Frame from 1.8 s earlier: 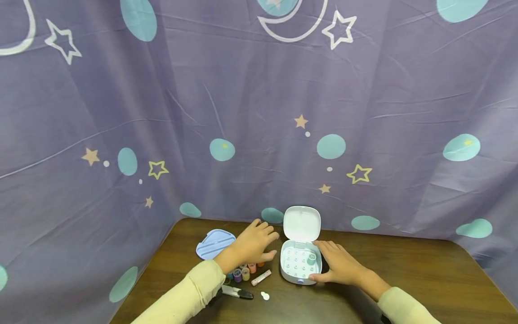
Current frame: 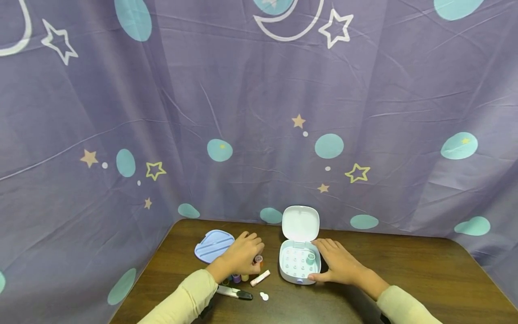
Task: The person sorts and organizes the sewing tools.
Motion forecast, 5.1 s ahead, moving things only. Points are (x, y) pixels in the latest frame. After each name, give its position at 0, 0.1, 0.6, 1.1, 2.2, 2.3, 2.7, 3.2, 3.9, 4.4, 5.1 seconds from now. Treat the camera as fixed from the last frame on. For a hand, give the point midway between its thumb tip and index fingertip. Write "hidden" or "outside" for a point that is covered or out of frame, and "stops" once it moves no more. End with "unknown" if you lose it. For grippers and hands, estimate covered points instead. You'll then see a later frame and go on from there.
orange thread spool: (259, 261) (259, 261) (258, 260) (261, 258) (294, 249) (298, 251) (302, 252) (302, 254) hidden hidden hidden
left hand: (251, 260) (251, 260) (251, 259) (254, 257) (288, 248) (291, 249) (297, 249) (299, 250) (299, 255) stops

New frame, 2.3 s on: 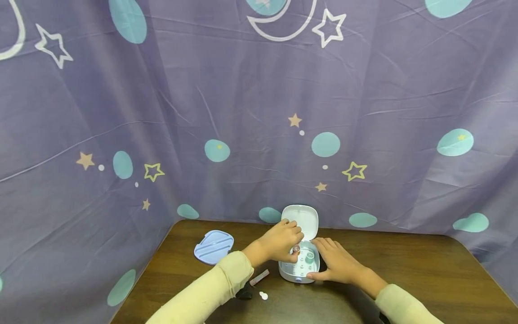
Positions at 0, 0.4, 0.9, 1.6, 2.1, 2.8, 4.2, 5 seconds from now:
left hand: (289, 248) (295, 249) (297, 250) (298, 254) (297, 254) (297, 254) (285, 242) (253, 249)

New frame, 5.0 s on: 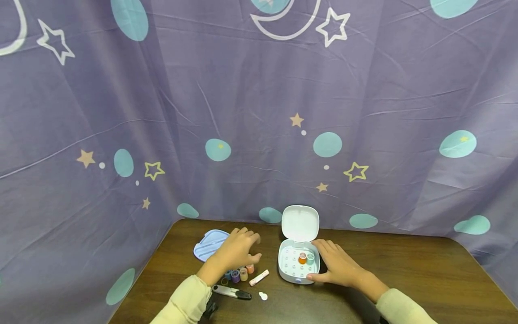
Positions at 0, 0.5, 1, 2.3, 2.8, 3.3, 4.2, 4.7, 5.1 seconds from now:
yellow thread spool: hidden (248, 258) (250, 258) (256, 261) hidden hidden (267, 251) (280, 246) (289, 246)
left hand: (253, 250) (246, 258) (248, 257) (252, 258) (253, 258) (253, 258) (262, 249) (275, 244) (284, 245)

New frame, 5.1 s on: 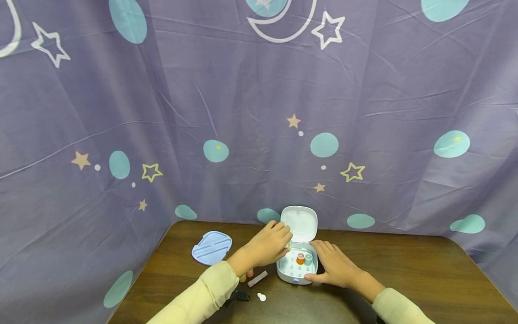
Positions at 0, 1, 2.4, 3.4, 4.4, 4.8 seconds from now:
yellow thread spool: (287, 247) (293, 256) stops
left hand: (283, 245) (289, 252) (289, 253) (282, 248) (245, 264) (243, 267)

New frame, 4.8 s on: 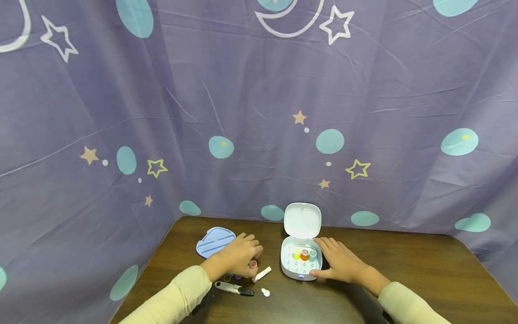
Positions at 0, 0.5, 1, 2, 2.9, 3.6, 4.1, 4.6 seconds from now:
pink thread spool: (253, 266) (253, 265) (254, 266) (258, 259) (283, 248) (290, 251) stops
left hand: (247, 263) (247, 264) (247, 264) (252, 257) (278, 246) (286, 246) stops

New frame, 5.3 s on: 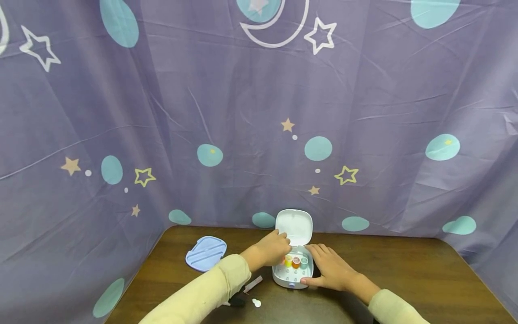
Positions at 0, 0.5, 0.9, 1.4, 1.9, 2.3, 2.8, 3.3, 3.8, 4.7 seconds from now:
left hand: (278, 256) (279, 255) (276, 257) (276, 257) (277, 258) (278, 258) (278, 260) (279, 260) (278, 258) (251, 249)

